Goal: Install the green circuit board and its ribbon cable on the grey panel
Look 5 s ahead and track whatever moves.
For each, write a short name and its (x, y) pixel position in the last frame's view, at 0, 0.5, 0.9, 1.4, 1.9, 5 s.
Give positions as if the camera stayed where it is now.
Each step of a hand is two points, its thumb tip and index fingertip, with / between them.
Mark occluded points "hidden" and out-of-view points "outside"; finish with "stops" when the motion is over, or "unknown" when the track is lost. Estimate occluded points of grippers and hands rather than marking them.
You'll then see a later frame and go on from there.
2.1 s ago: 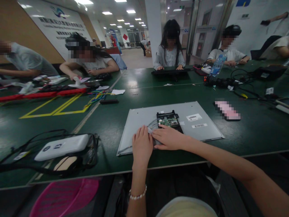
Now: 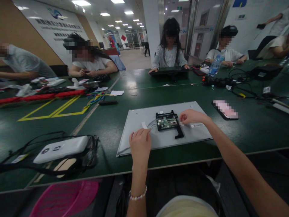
grey ribbon cable: (150, 125) (147, 130) (147, 130) (147, 130) (147, 130) (140, 137)
long white tape strip: (144, 125) (137, 127) (134, 127) hidden hidden (128, 127)
short white tape strip: (179, 119) (180, 120) (182, 123) (187, 119) (186, 118) (188, 119)
left hand: (147, 134)/(150, 132) (138, 135)/(142, 133) (138, 134)/(138, 131) (156, 114)/(158, 110) (161, 111)/(162, 110) (142, 108)/(143, 109)
right hand: (184, 123)/(181, 123) (183, 124)/(180, 120) (185, 122)/(183, 122) (188, 116)/(187, 117) (184, 113)/(185, 114) (144, 136)/(139, 136)

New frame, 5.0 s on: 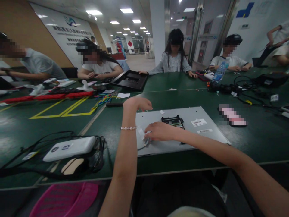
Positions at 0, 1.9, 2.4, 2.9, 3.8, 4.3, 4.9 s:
grey ribbon cable: (147, 139) (152, 128) stops
right hand: (152, 138)/(147, 138) (165, 132)/(161, 120) (164, 132)/(163, 122) (165, 130)/(162, 121) (164, 113)/(162, 113) (167, 110)/(166, 110) (170, 111)/(168, 112)

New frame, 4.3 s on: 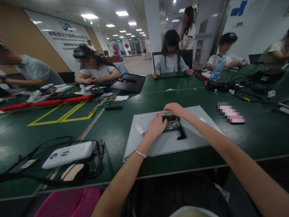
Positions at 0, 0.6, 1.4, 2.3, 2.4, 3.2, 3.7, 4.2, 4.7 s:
short white tape strip: (195, 122) (195, 122) (195, 122) (195, 122) (195, 122) (196, 121) (185, 123) (184, 123) hidden
left hand: (166, 119)/(163, 114) (166, 119)/(163, 113) (166, 119)/(165, 113) (178, 127)/(180, 123) (178, 127)/(180, 123) (178, 127)/(180, 123) (178, 128)/(181, 122) (179, 130)/(185, 125) (179, 130)/(183, 126)
right hand: (166, 111)/(164, 111) (169, 112)/(167, 113) (185, 113)/(182, 111) (193, 119)/(190, 117) (194, 118)/(191, 116) (200, 121)/(196, 120) (186, 122)/(184, 122) (183, 123)/(183, 122) (184, 124)/(182, 124)

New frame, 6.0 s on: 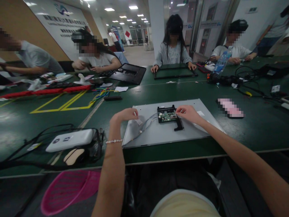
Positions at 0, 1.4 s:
long white tape strip: (139, 122) (147, 124)
right hand: (178, 114)/(177, 114) (174, 115)/(169, 112)

